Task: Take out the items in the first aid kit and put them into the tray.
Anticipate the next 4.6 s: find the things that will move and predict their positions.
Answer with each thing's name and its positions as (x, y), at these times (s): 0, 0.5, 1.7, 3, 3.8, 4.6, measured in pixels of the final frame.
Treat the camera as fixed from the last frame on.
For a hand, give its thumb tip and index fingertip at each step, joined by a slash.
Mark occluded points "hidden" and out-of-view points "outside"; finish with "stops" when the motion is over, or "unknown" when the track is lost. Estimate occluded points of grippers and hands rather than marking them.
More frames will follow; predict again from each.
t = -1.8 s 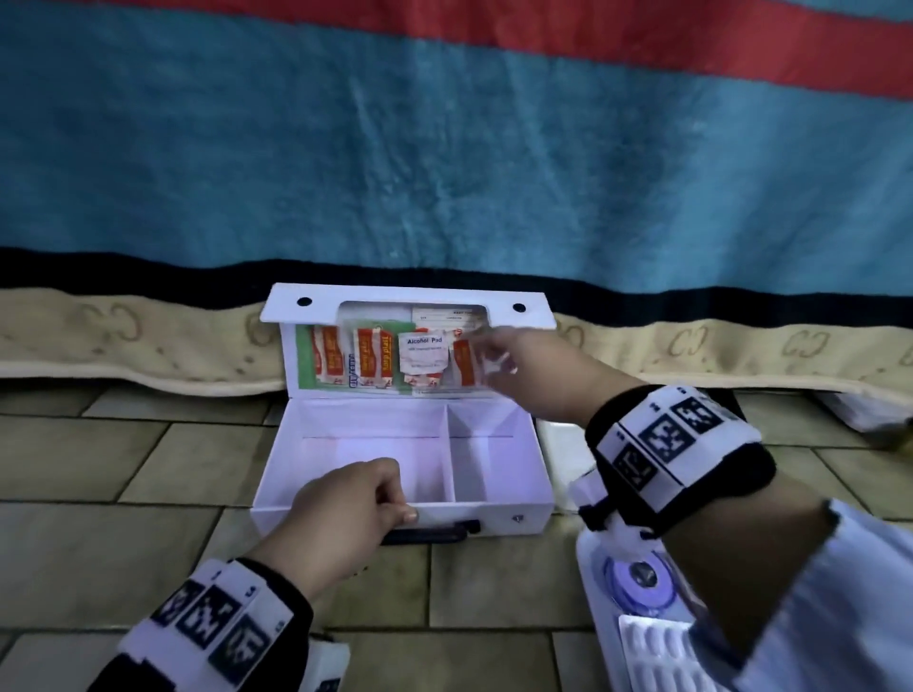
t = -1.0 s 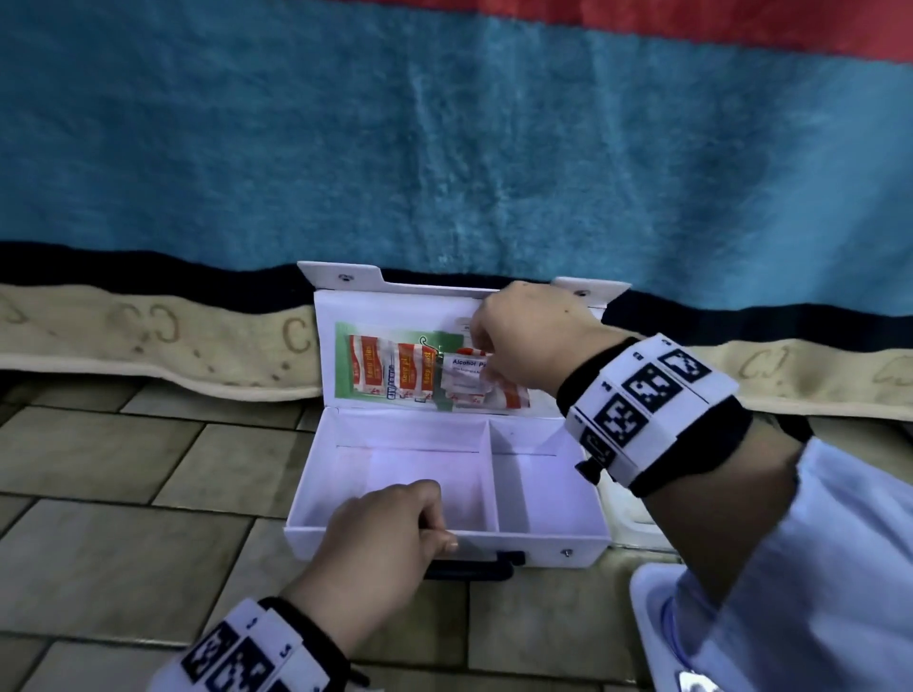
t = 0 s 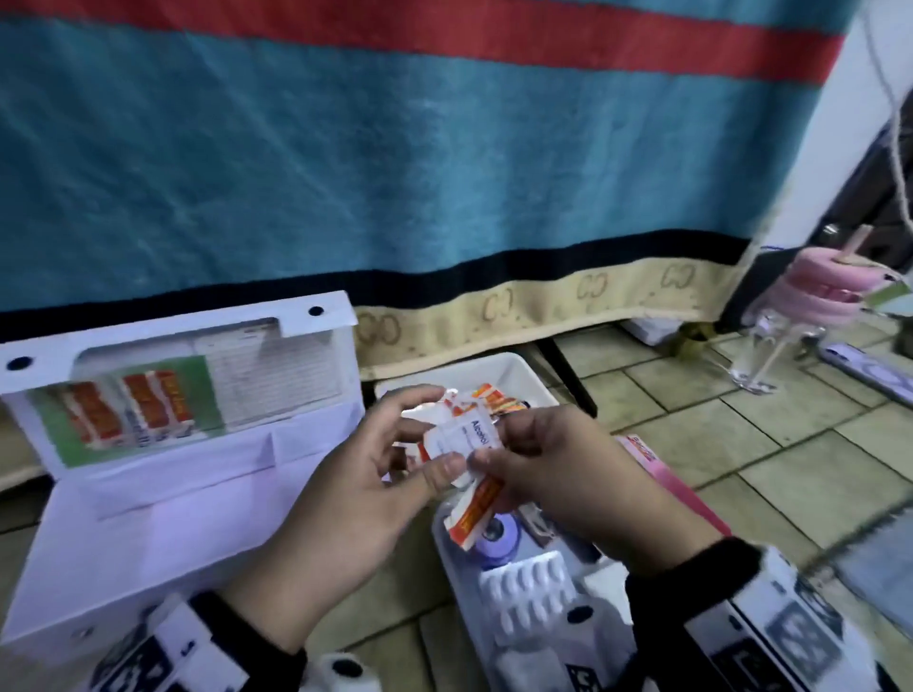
alcohol pad sachet: (462, 441) (538, 494) (584, 522) (617, 529) (659, 548) hidden
orange adhesive plaster: (474, 511) (722, 546) (723, 597) stops
orange adhesive plaster: (421, 454) (510, 531) (550, 559) (706, 581) hidden hidden
left hand: (477, 456)/(464, 407) (535, 472)/(537, 476) (575, 503)/(576, 513) (611, 523)/(610, 520) (640, 664)/(612, 616) (502, 550)/(469, 544)
right hand: (473, 451)/(485, 471) (747, 543)/(740, 529) (725, 550)/(738, 550) (743, 556)/(763, 560) (689, 550)/(693, 556) (499, 467)/(510, 482)

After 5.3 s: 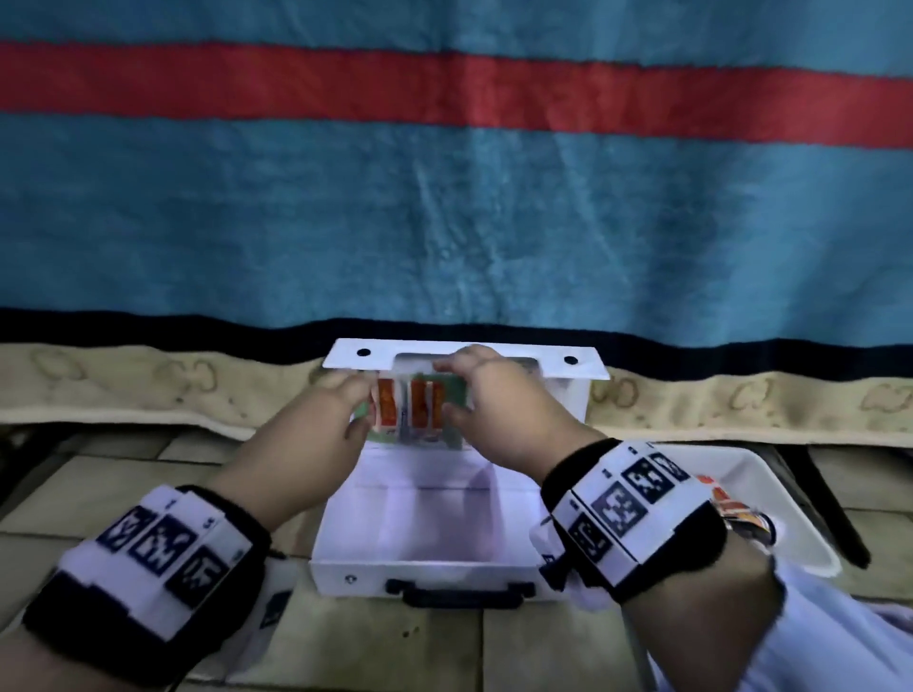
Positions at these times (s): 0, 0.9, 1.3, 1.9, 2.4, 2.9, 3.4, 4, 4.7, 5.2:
white first aid kit box: (456, 478) (450, 459) (591, 497) stops
orange adhesive plaster strip: (427, 404) (425, 401) (448, 353) outside outside outside outside outside hidden hidden
orange adhesive plaster strip: (385, 402) (389, 405) (398, 360) (678, 504) (861, 666) outside outside outside outside outside
left hand: (369, 416)/(389, 371) (382, 372)/(382, 375) (387, 338)/(381, 345) (684, 485)/(699, 481) (893, 643)/(871, 641) outside outside outside (770, 641)/(739, 625) (431, 452)/(422, 397)
right hand: (448, 405)/(432, 359) (436, 376)/(430, 369) (460, 338)/(464, 344) outside outside outside outside outside outside (526, 481)/(522, 425)

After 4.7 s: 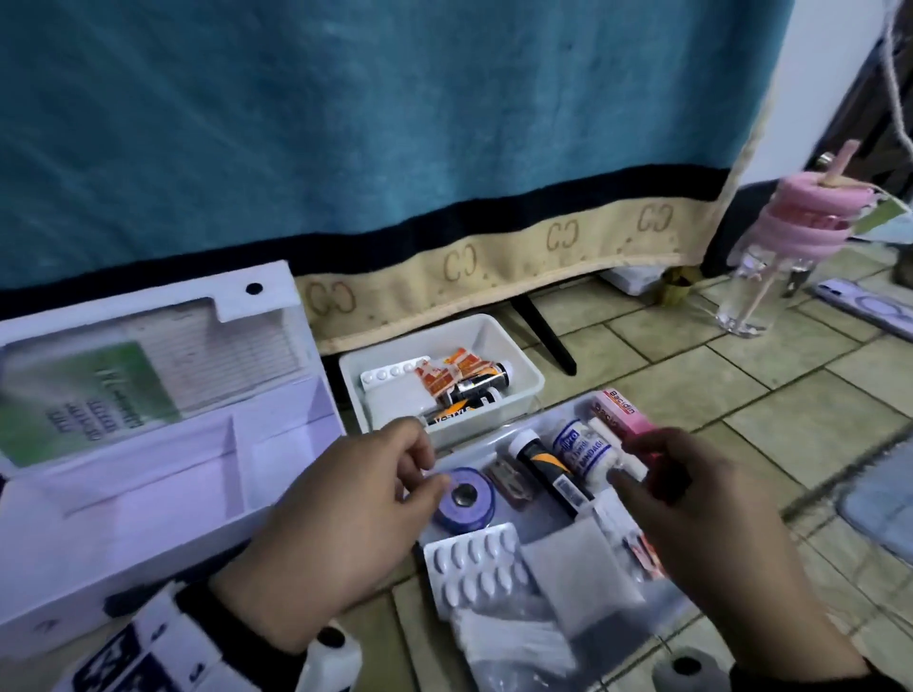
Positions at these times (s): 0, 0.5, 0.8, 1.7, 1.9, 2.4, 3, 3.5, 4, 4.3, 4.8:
white first aid kit box: (157, 442) (157, 442) (181, 445) (228, 444) (130, 440) stops
green first aid guide: (86, 404) (86, 404) (86, 404) (62, 357) (18, 279) (297, 347) (518, 362) (476, 440) (535, 428) (578, 392) (687, 294)
white lined card: (221, 360) (221, 360) (221, 360) (197, 329) (165, 249) (578, 252) (701, 379) (653, 403) (640, 404) (677, 402) (677, 402)
left hand: (457, 472)/(432, 471) (94, 442)/(73, 382) (30, 395)/(27, 325) (2, 338)/(19, 353) outside (254, 331)/(251, 350) (490, 381)/(470, 370) (446, 479)/(466, 468) (500, 464)/(504, 453) (542, 443)/(545, 420) (620, 386)/(622, 354)
right hand: (608, 482)/(622, 469) (216, 428)/(214, 369) (200, 328)/(169, 286) (216, 304)/(191, 296) (203, 239)/(171, 229) (634, 217)/(646, 218) (744, 379)/(734, 356) (698, 417)/(674, 385) (662, 419)/(664, 363) (673, 377)/(660, 353) (699, 335)/(711, 326)

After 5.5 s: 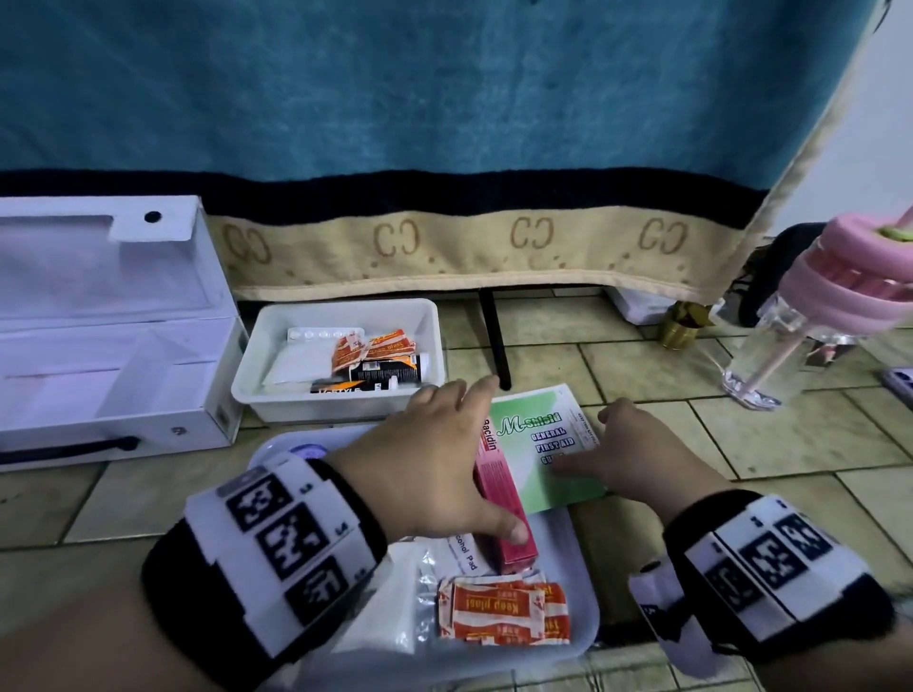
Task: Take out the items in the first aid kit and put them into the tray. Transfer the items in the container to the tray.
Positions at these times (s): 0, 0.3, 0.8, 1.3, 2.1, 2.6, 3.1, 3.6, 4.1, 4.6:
green first aid guide: (545, 448) (551, 437) (548, 432) (525, 437) (430, 471) stops
black and orange tube: (354, 384) (354, 384) (354, 384) (347, 386) (339, 388) (353, 357) (336, 496) (340, 486) stops
black and orange tube: (385, 370) (385, 370) (385, 370) (385, 370) (385, 370) (385, 370) (385, 370) (385, 370) (382, 371) (397, 410)
pink Bacidin box: (504, 492) (513, 502) (525, 482) (482, 482) stops
left hand: (527, 531)/(503, 364) (540, 566)/(535, 393) (554, 543)/(549, 380) (444, 422)/(422, 337) (224, 383)/(185, 439) (226, 381)/(182, 442) (225, 382)/(183, 441) (226, 381)/(178, 441) (227, 382)/(182, 442) (225, 381)/(197, 431)
right hand: (550, 463)/(599, 424) (550, 454)/(587, 431) (542, 455)/(574, 427) (547, 419)/(576, 401) (371, 377)/(377, 372) (395, 336)/(403, 342) (329, 440)/(296, 450) (356, 352)/(352, 347) (402, 370)/(403, 355) (411, 416)/(406, 393)

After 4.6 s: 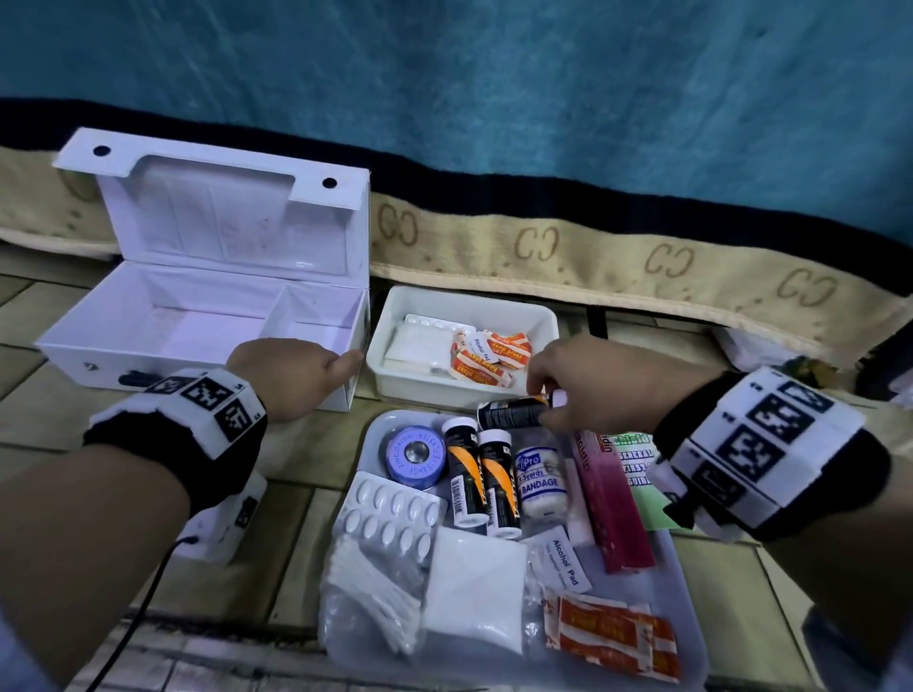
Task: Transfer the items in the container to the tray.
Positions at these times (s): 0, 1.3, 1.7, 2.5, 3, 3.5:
white gauze packet: (421, 347) (421, 347) (421, 347) (424, 308) (465, 590) (460, 585)
bunch of orange plasters: (489, 355) (474, 354) (470, 352) (463, 350) stops
right hand: (537, 420)/(529, 396) (505, 377)/(490, 358) (498, 369)/(482, 367) (454, 305)/(440, 302) (548, 679)/(505, 623) (483, 637)/(483, 594)

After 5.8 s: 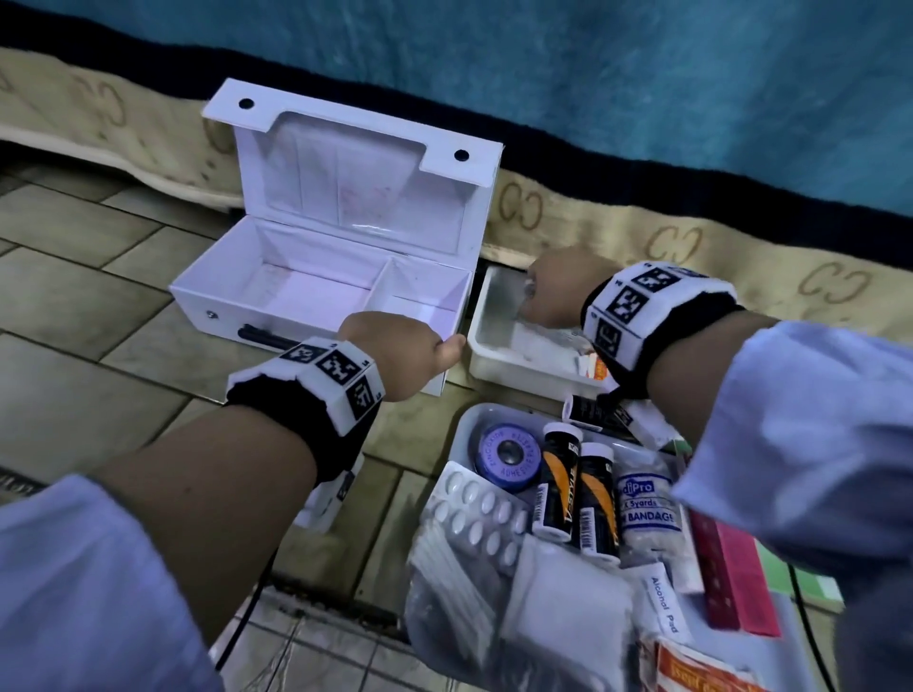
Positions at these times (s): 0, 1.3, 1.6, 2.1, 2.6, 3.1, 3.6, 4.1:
blister pack of round pills: (549, 335) (480, 509) stops
small white gauze roll: hidden hidden hidden (502, 344) (641, 450) (633, 446) stops
right hand: (526, 304)/(541, 312) (571, 508)/(526, 523) (559, 347)/(521, 343) (564, 335)/(521, 359) (692, 473)/(684, 482) (688, 460)/(671, 476) (648, 348)/(628, 362) (587, 367)/(595, 375)

